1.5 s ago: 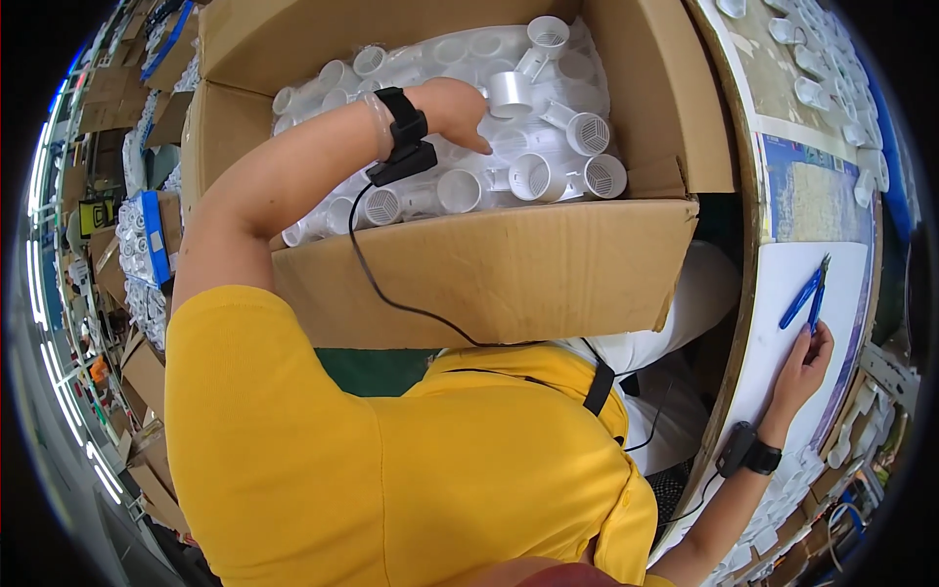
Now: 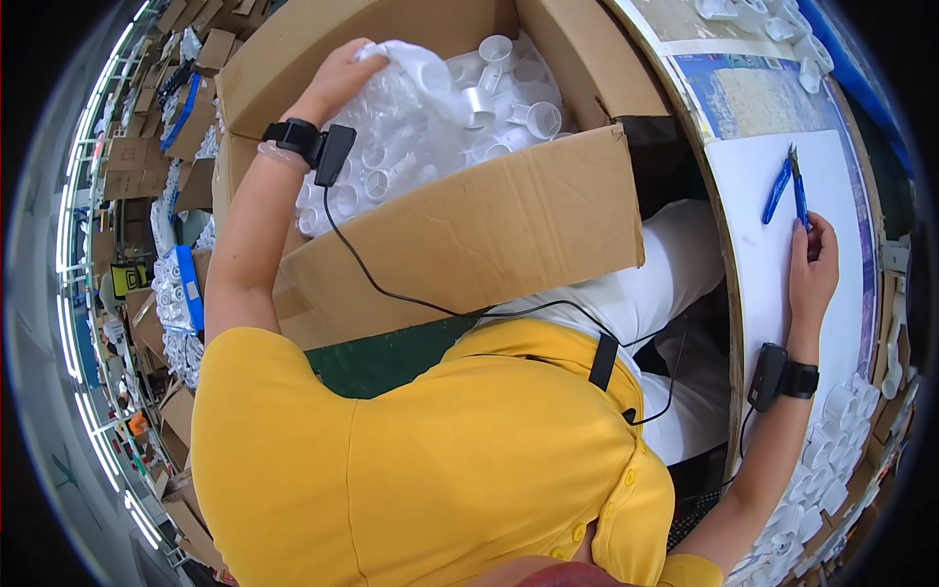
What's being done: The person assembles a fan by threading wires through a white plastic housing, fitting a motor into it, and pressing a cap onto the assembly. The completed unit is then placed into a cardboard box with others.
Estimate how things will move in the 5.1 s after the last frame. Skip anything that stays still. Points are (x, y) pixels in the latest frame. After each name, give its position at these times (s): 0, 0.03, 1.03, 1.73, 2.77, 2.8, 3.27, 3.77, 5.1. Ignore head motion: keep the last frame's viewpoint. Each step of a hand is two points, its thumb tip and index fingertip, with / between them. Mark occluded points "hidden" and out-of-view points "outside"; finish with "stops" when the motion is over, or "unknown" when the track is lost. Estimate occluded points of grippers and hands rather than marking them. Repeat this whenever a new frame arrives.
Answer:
translucent plastic sheet: (403, 100) (407, 97) (407, 76) (373, 44) (405, 159) (405, 159) (393, 141) (396, 147) (447, 106)
left hand: (398, 69)/(393, 64) (395, 62)/(390, 58) (395, 57)/(400, 49) (341, 20)/(343, 8) (377, 171)/(370, 155) (379, 170)/(373, 154) (365, 131)/(355, 116) (368, 157)/(361, 134) (441, 116)/(445, 106)

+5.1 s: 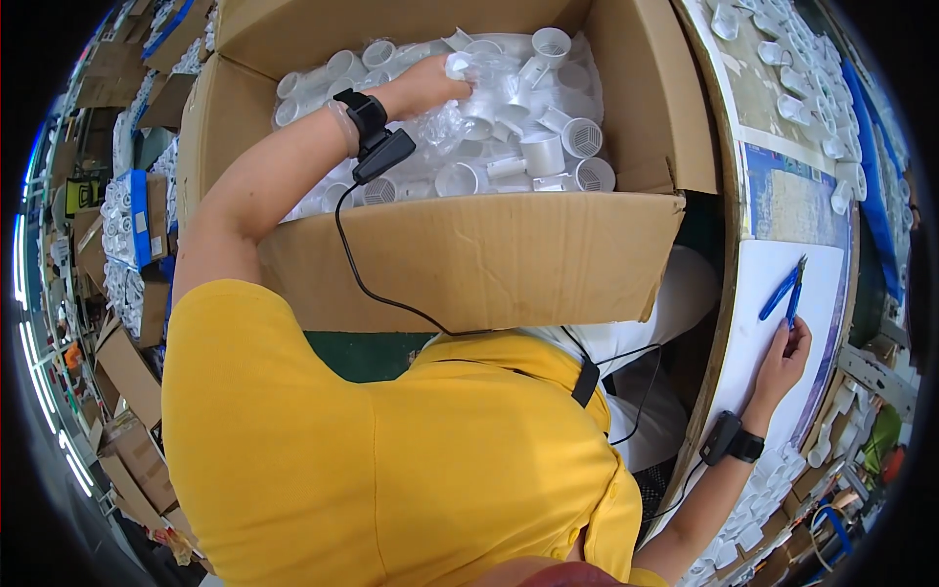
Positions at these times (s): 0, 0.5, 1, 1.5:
translucent plastic sheet: (481, 85) (376, 79) (399, 141) (386, 120)
left hand: (472, 94)/(477, 83) (400, 39)/(398, 49) (365, 165)/(366, 138) (362, 123)/(358, 120)

